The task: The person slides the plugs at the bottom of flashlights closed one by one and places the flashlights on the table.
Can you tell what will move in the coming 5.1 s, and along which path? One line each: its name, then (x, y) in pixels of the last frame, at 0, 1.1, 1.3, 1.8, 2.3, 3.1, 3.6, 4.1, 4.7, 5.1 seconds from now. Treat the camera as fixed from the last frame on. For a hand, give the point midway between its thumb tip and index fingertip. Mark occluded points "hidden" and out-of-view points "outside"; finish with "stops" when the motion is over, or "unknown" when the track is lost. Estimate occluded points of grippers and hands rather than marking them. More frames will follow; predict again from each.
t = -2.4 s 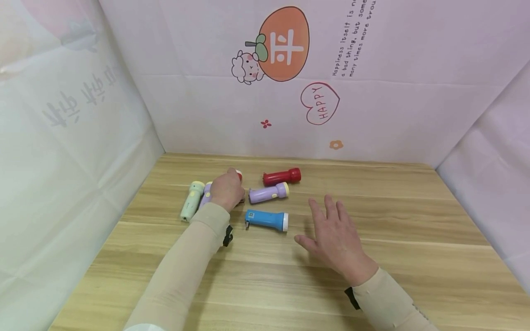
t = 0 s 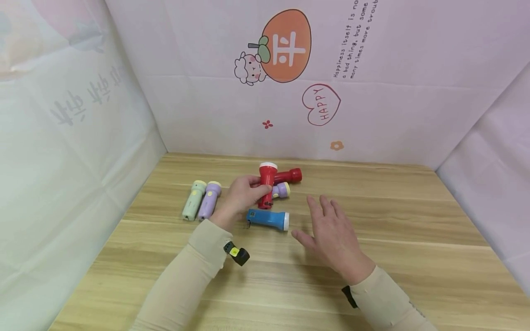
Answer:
red flashlight with white rim: (267, 185) (280, 188) stops
left hand: (273, 184) (288, 188) stops
right hand: (307, 215) (303, 211) (301, 211) (296, 210) stops

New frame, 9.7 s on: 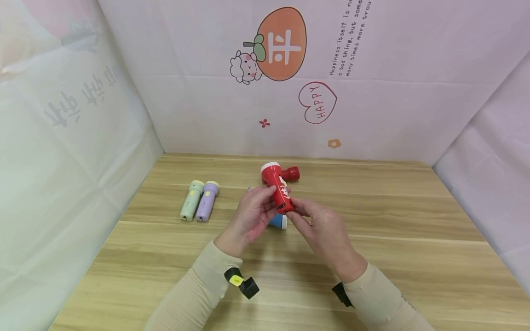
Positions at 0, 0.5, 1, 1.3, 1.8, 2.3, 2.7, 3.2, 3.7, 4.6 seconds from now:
red flashlight with white rim: (277, 187) (278, 186) (275, 187) (271, 187) (263, 187) (257, 186) (253, 185) (248, 186) (244, 186) (229, 191)
left hand: (284, 185) (285, 186) (282, 186) (279, 186) (272, 184) (266, 182) (261, 182) (255, 184) (250, 185) (236, 190)
right hand: (291, 209) (291, 209) (294, 210) (296, 210) (297, 209) (298, 210) (300, 209) (305, 213) (308, 214) unknown

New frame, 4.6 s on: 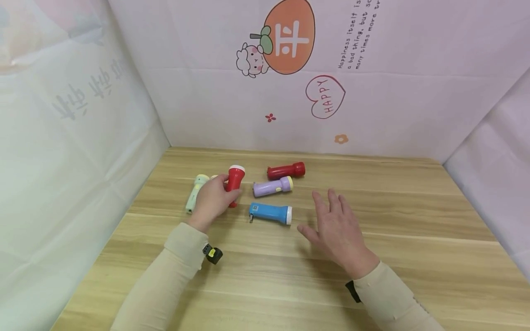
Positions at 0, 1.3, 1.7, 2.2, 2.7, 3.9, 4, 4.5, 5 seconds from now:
red flashlight with white rim: (234, 186) (230, 194) (229, 195) (229, 196) (229, 196) hidden hidden (229, 196) (229, 196)
left hand: (241, 185) (237, 200) (235, 198) (233, 198) (233, 199) (251, 182) (257, 184) (277, 201) (283, 210)

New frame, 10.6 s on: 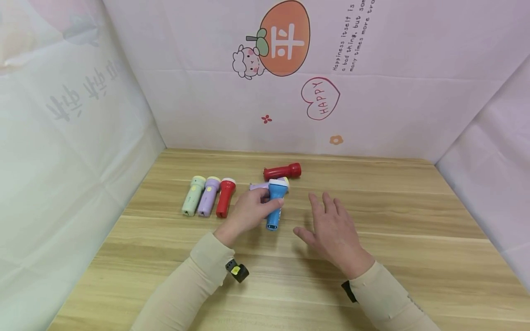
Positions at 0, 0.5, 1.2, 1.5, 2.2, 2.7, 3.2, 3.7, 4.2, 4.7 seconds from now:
left hand: (284, 200) (288, 195) (286, 190) stops
right hand: (310, 214) (307, 213) (301, 211) (298, 213) (289, 216) stops

